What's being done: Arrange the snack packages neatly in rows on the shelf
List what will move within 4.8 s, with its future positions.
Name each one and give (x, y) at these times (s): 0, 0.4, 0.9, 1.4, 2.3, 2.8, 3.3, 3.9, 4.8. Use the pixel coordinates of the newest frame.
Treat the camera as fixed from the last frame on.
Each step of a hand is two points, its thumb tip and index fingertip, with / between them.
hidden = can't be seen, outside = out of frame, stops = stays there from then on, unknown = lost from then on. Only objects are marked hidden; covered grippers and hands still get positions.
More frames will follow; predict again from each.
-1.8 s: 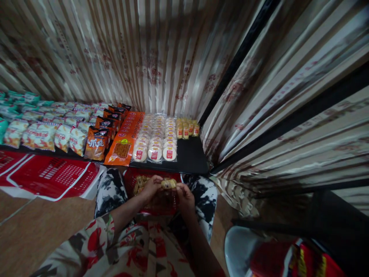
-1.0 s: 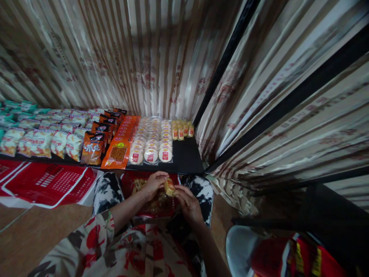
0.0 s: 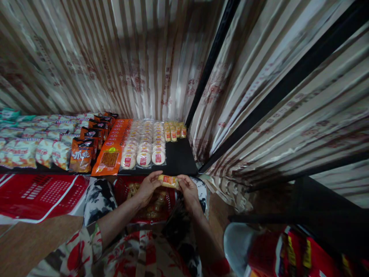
small yellow snack packet with red label: (169, 182) (170, 180) (174, 172) (180, 157) (182, 149) (182, 143) (182, 137) stops
left hand: (164, 182)/(163, 172) (167, 185)/(166, 176) (178, 176)/(173, 173) (181, 163)/(179, 160) unknown
right hand: (178, 178)/(177, 179) (178, 170)/(177, 169) (183, 161)/(180, 163) (183, 159)/(184, 156) (184, 151)/(184, 149) (184, 146)/(184, 144) (183, 142)/(185, 138) stops

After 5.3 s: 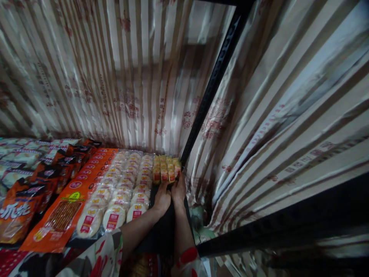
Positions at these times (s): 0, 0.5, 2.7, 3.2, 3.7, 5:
right hand: (178, 183)/(180, 172) (178, 183)/(180, 172) outside unknown

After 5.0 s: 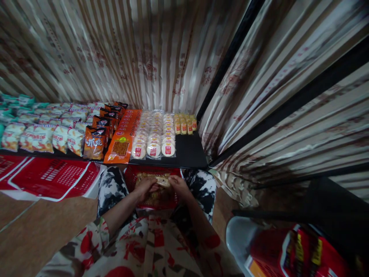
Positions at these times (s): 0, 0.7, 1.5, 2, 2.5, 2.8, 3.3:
small yellow snack packet with red label: (163, 182) (177, 177) (182, 172) (184, 163) (187, 154) (191, 147) (193, 138)
left hand: (157, 180)/(157, 181) (172, 178)/(172, 175) (178, 166)/(176, 163) (181, 161)/(182, 152) (186, 152)/(186, 148) (189, 147)/(190, 144) (192, 139)/(193, 136)
right hand: (167, 178)/(166, 179) (183, 178)/(182, 176) (185, 179)/(183, 175) (186, 168)/(185, 162) (188, 159)/(189, 153) (191, 152)/(192, 147) (194, 145)/(196, 139)

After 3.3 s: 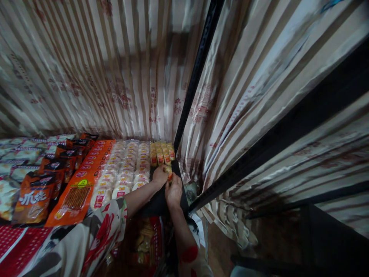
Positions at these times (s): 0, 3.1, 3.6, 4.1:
small yellow snack packet with red label: (168, 172) (173, 158) stops
left hand: (167, 173)/(169, 169) (180, 170)/(180, 158) (181, 175)/(180, 164) (168, 186)/(171, 184)
right hand: (170, 181)/(172, 172) (169, 169)/(167, 162) (171, 171)/(169, 164) (168, 186)/(168, 179)

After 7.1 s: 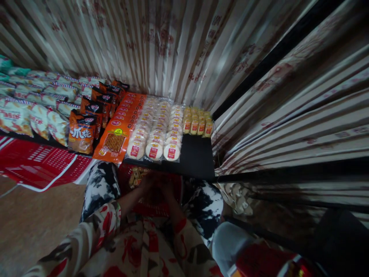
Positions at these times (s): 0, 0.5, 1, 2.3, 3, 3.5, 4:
small yellow snack packet with red label: hidden hidden (161, 183) (182, 175) (189, 165) (195, 159) (199, 152)
left hand: (155, 178)/(157, 176) (151, 180)/(152, 182) unknown
right hand: (158, 177)/(157, 175) (162, 184)/(158, 181) (169, 184)/(168, 179) (191, 182)/(188, 173) (197, 171)/(197, 163) (206, 159)/(203, 154) (198, 153)/(204, 145)

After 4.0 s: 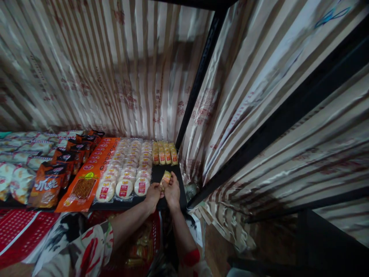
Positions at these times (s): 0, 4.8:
small yellow snack packet with red label: (165, 180) (165, 167)

